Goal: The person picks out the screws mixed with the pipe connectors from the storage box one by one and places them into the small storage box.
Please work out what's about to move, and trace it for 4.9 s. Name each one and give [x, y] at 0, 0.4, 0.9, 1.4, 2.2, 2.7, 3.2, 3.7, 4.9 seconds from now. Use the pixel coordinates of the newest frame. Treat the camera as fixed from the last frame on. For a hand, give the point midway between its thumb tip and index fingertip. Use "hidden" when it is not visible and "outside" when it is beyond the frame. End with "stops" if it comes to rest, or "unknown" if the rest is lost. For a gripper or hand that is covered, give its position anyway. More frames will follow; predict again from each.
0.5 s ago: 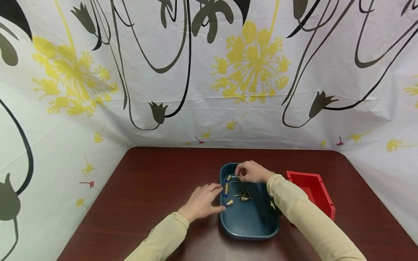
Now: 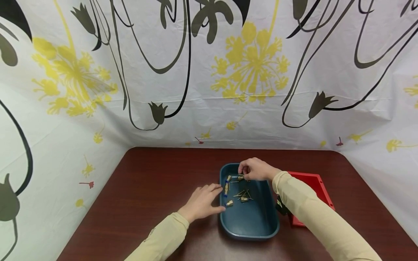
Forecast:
thin brass screw: [240, 175] [247, 172] [259, 168] [272, 166] [296, 167] [303, 172] [306, 177] [308, 207] [308, 207]
right hand: [245, 176] [252, 173] [264, 169] [278, 167] [301, 168] [308, 173] [310, 178] [307, 175] [247, 173]

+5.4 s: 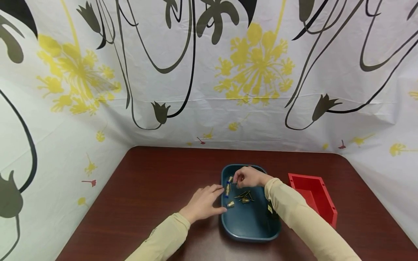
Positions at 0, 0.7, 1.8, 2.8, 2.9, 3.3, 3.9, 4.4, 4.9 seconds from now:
thin brass screw: [240, 196] [240, 196] [235, 194] [237, 183] [238, 183] [243, 179] [253, 176] [264, 173] [276, 171]
right hand: [240, 185] [240, 196] [239, 196] [242, 184] [242, 184] [247, 180] [258, 176] [269, 173] [280, 172]

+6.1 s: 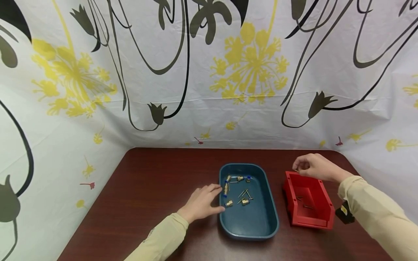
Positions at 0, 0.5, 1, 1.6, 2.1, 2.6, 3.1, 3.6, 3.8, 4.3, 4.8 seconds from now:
thin brass screw: [296, 170] [300, 174] [302, 178] [299, 198] stops
right hand: [300, 171] [304, 175] [306, 178] [305, 183] [303, 178] [287, 170] [263, 169] [247, 175] [244, 178] [241, 186] [240, 197]

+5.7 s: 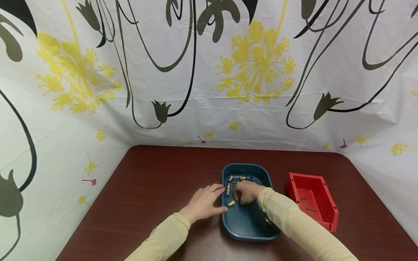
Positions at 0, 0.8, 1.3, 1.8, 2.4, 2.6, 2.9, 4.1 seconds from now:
thin brass screw: hidden hidden [236, 196] [238, 190] [241, 183] [243, 181] [246, 180] [269, 174]
right hand: [244, 201] [241, 201] [241, 200] [242, 191] [245, 184] [247, 183] [250, 182] [274, 175]

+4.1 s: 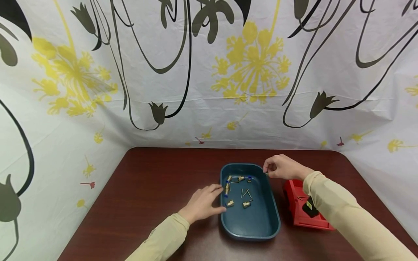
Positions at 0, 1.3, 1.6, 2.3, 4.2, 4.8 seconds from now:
thin brass screw: [266, 173] [289, 170] [294, 171] [302, 177] [302, 206] hidden
right hand: [271, 174] [294, 172] [298, 173] [306, 176] [284, 169] [254, 172]

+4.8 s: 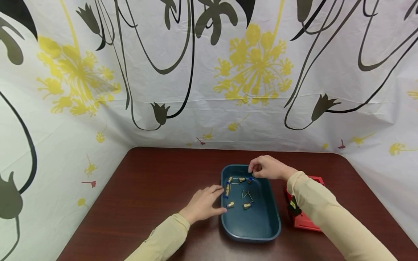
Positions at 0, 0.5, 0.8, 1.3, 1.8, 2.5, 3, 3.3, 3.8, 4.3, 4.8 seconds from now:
thin brass screw: [243, 194] [243, 194] [243, 194] [243, 194] hidden hidden [238, 195] [237, 193] [238, 184] [243, 181] [252, 179]
right hand: [255, 174] [245, 180] [242, 183] [241, 188] [244, 193] [243, 196] [242, 196] [242, 194] [243, 185] [247, 182] [256, 179]

